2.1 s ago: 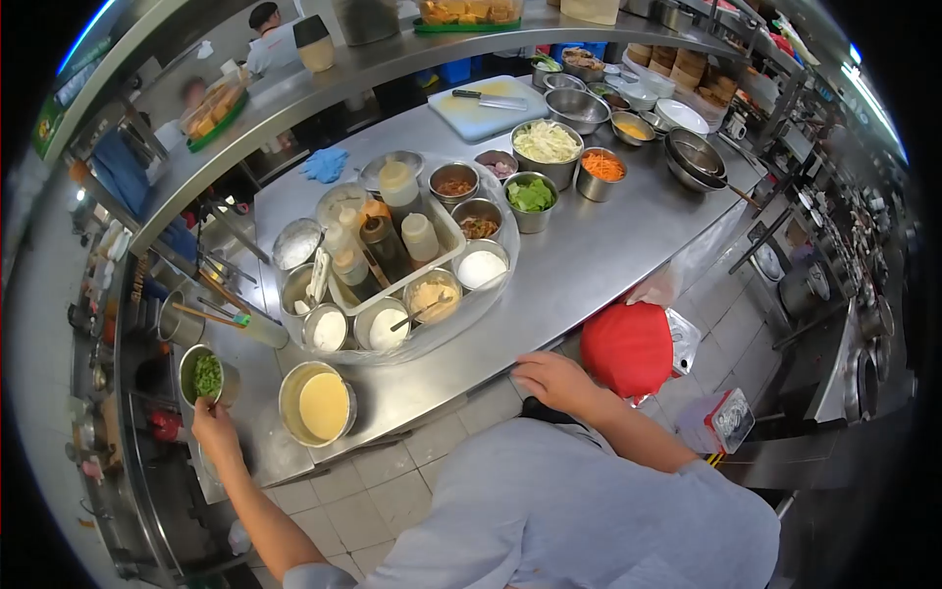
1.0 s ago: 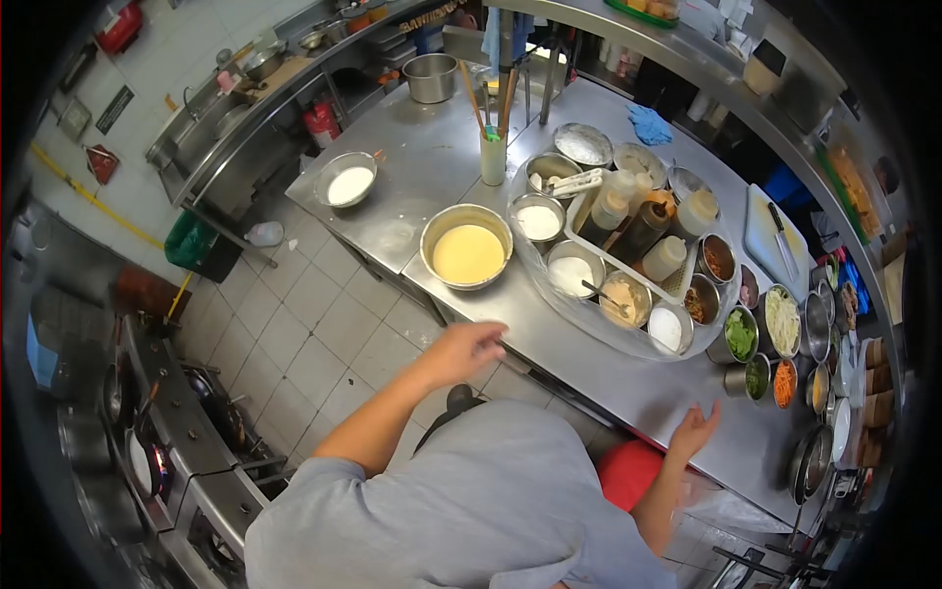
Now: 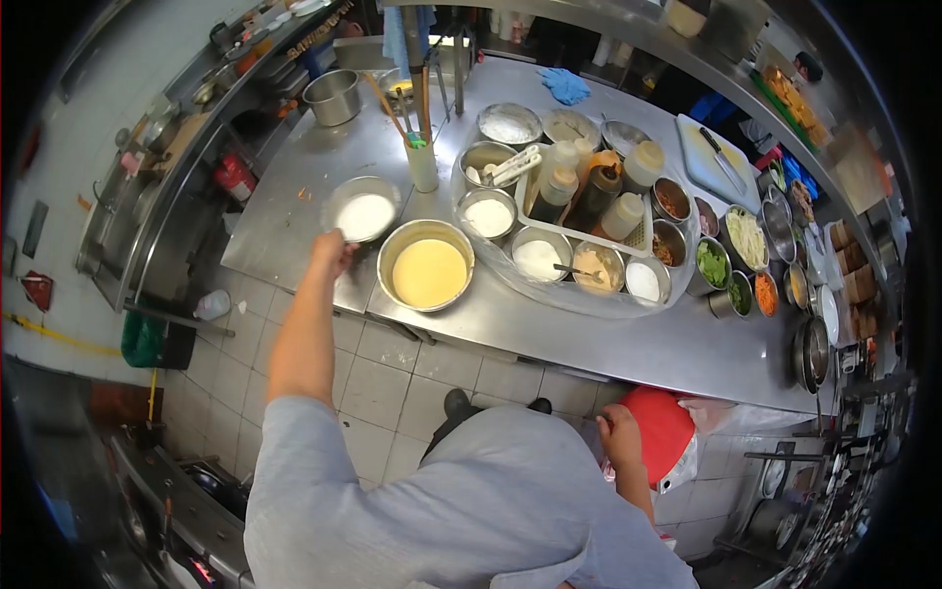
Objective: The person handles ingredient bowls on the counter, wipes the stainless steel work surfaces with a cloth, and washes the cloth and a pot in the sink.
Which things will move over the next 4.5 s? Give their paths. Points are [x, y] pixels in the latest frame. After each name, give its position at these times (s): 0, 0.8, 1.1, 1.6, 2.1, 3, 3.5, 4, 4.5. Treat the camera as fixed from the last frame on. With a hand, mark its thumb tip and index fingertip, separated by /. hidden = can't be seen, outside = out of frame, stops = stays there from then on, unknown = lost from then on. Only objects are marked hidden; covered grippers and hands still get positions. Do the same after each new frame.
shallow steel bowl of white mixture: [362, 211] [416, 213] stops
empty steel pot: [333, 97] [333, 97] [333, 97] [333, 97] [333, 97] [218, 144] [131, 202] [112, 190] [116, 177]
left hand: [340, 230]/[348, 233] [390, 246]/[400, 256] [387, 396]/[392, 404] [357, 513]/[358, 519] [296, 450]/[299, 453] [166, 279]/[171, 281] [120, 219]/[123, 215] [111, 200]/[115, 200] [122, 185]/[124, 184]
right hand: [601, 417]/[607, 407] [600, 407]/[603, 398] [576, 412]/[571, 396] [410, 397]/[400, 370] [289, 258]/[315, 231] [207, 167]/[211, 165] [137, 221]/[136, 200] [183, 202]/[192, 189] [238, 153]/[250, 143]

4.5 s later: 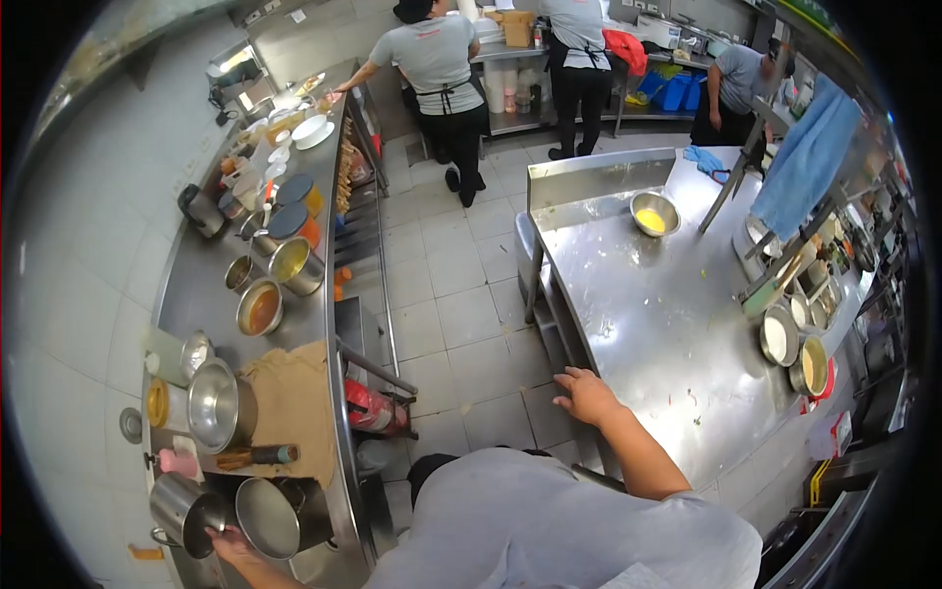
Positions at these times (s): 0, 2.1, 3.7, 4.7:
empty steel pot: [188, 514] [457, 143] [653, 76] [682, 92]
blue cleaning cloth: [705, 161] [705, 161] [705, 161] [738, 182]
left hand: [209, 521]/[212, 516] [439, 138]/[439, 139] [567, 109]/[565, 110] [674, 83]/[674, 79]
right hand: [557, 399]/[557, 374] [542, 126]/[558, 116] [639, 78]/[642, 75] [737, 163]/[748, 170]

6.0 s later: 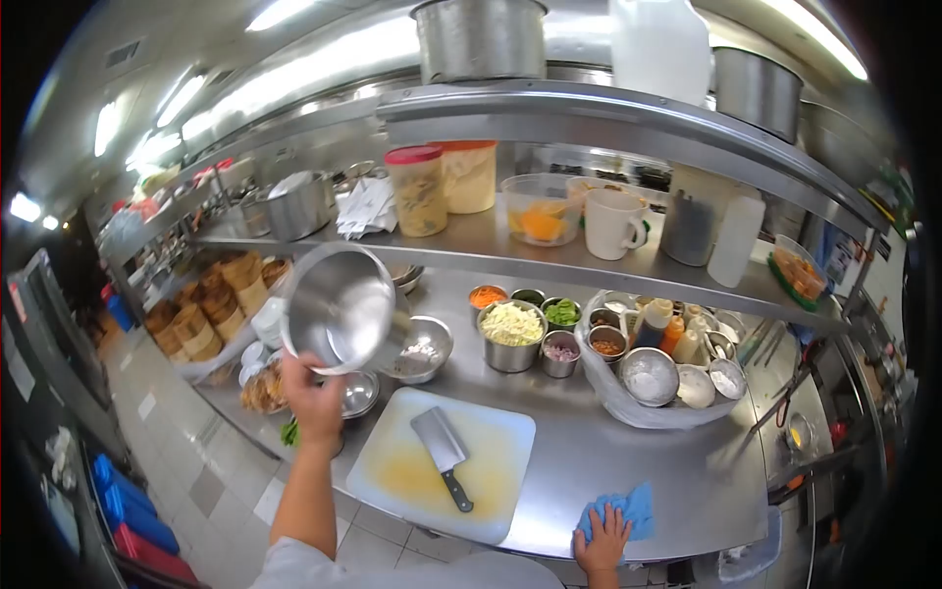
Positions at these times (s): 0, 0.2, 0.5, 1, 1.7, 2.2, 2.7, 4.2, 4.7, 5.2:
empty steel pot: [344, 309] [294, 144] [341, 58] hidden hidden hidden hidden hidden hidden hidden
blue cleaning cloth: [620, 514] [622, 513] [620, 515] [626, 515] outside outside [770, 541] [851, 448] [850, 434] [853, 364]
left hand: [344, 365]/[322, 363] [255, 174]/[250, 187] [331, 31]/[313, 47] [372, 153]/[346, 122] [501, 544]/[501, 541] [657, 575]/[651, 571] [793, 525]/[790, 527] [867, 431]/[861, 433] [861, 415]/[859, 421] [859, 348]/[854, 350]
right hand: [579, 531]/[593, 511] [580, 531]/[593, 512] [579, 532]/[594, 512] [586, 531]/[599, 510] outside outside outside unknown

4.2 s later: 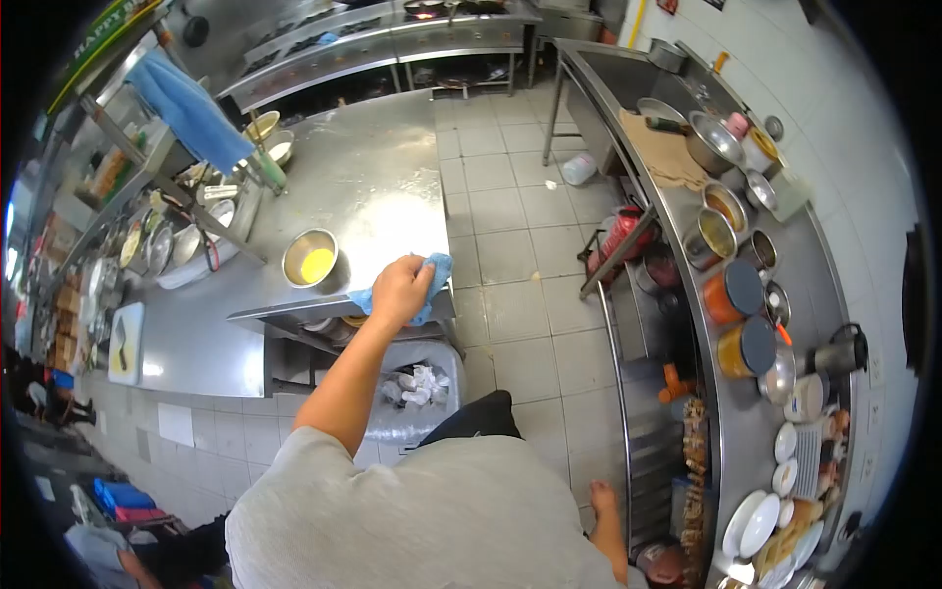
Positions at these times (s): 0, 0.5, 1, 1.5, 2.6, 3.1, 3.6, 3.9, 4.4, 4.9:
blue cleaning cloth: [412, 290] [424, 250] [428, 116] [494, 92] [579, 23] [671, 51] [659, 26] [657, 53] [665, 115] [673, 104]
left hand: [429, 263]/[427, 264] [420, 225]/[429, 236] [417, 98]/[421, 102] [485, 84]/[479, 87] [503, 50]/[500, 51] [496, 40]/[490, 41] [630, 17]/[636, 26] [661, 56]/[663, 64] [665, 99]/[662, 106] [669, 107]/[668, 116]
right hand: [588, 479]/[589, 480] [607, 397]/[610, 401] [597, 293]/[603, 295] [523, 91]/[514, 104] [585, 22]/[590, 23] [662, 53]/[667, 58] [673, 25]/[669, 28] [655, 59]/[656, 64] [675, 127]/[674, 138] [670, 87]/[672, 96]

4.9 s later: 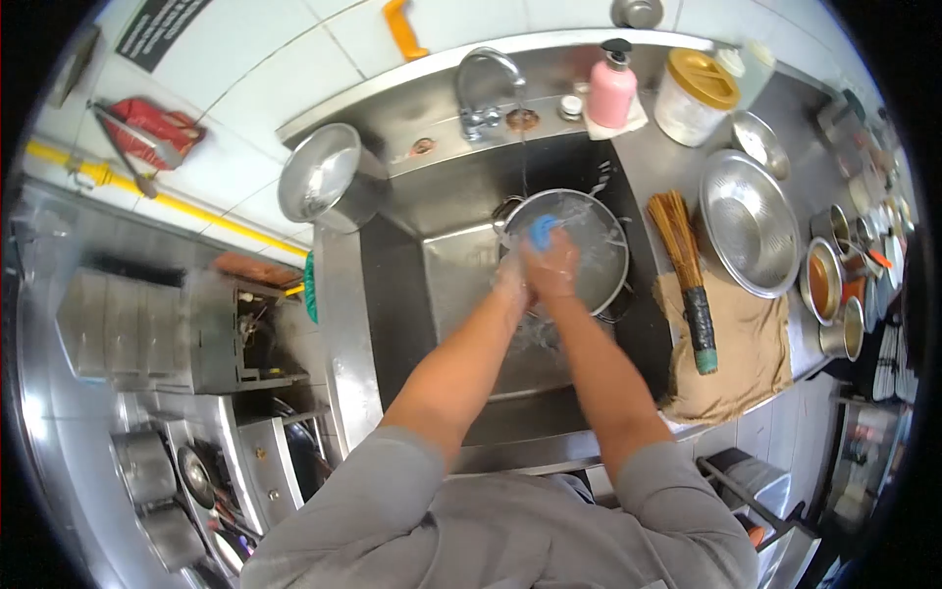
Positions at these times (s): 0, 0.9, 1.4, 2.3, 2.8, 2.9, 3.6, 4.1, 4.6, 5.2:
blue cleaning cloth: [543, 231] [538, 272] [535, 254] [512, 268] [549, 267] [549, 281] [488, 134] [538, 131] [511, 227] [396, 412]
left hand: [528, 234]/[545, 240] [517, 240]/[538, 246] [510, 231]/[533, 233] [515, 232]/[543, 241] [538, 274]/[534, 268] [533, 301]/[531, 286] [471, 172]/[451, 155] [526, 112]/[533, 91] [491, 222]/[523, 215] [422, 405]/[445, 386]
right hand: [521, 233]/[538, 231] [537, 241]/[553, 235] [513, 263]/[519, 257] [499, 266]/[503, 259] [560, 249]/[575, 241] [573, 261]/[582, 253] [522, 109]/[522, 98] [543, 175]/[588, 114] [524, 223]/[541, 204] [421, 408]/[383, 395]

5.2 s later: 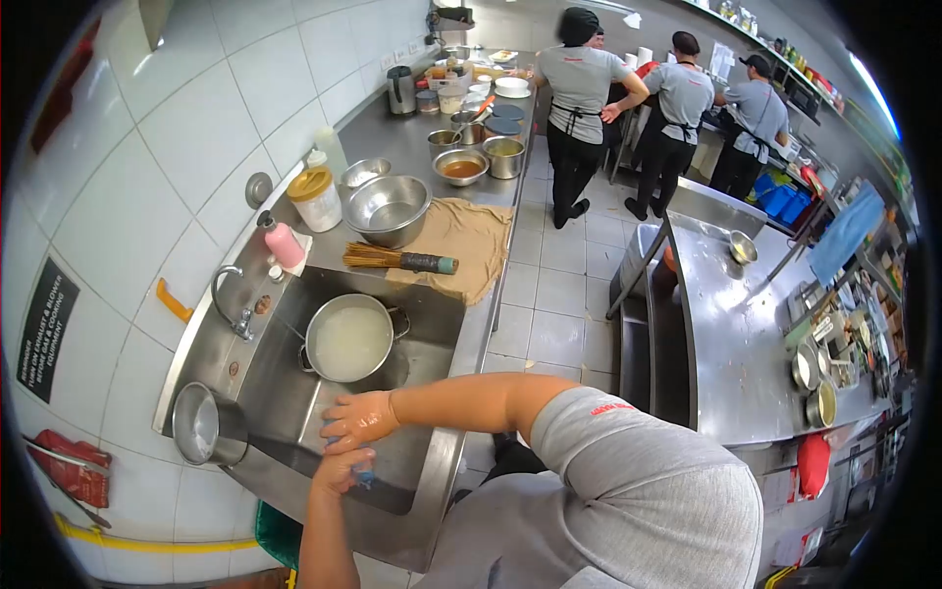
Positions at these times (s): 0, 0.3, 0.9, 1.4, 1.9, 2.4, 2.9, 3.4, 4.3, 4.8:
blue cleaning cloth: [364, 477] [368, 472] [378, 462] [514, 398] [773, 396] [762, 405] [774, 407] [762, 410] [770, 411] [780, 403]
left hand: [362, 448]/[362, 432] [378, 458]/[373, 444] [381, 469]/[377, 442] [471, 401]/[469, 402] [727, 404]/[724, 403] [663, 411]/[663, 396] [531, 477]/[514, 467] [535, 449]/[523, 441] [568, 437]/[556, 426] [743, 406]/[746, 387]
right hand: [357, 442]/[326, 447] [364, 456]/[357, 449] [398, 450]/[375, 435] [562, 380]/[557, 375] [808, 366]/[802, 366] [778, 397]/[789, 389] [791, 399]/[792, 399] [781, 405]/[780, 401] [792, 401]/[789, 400] [791, 394]/[794, 392]

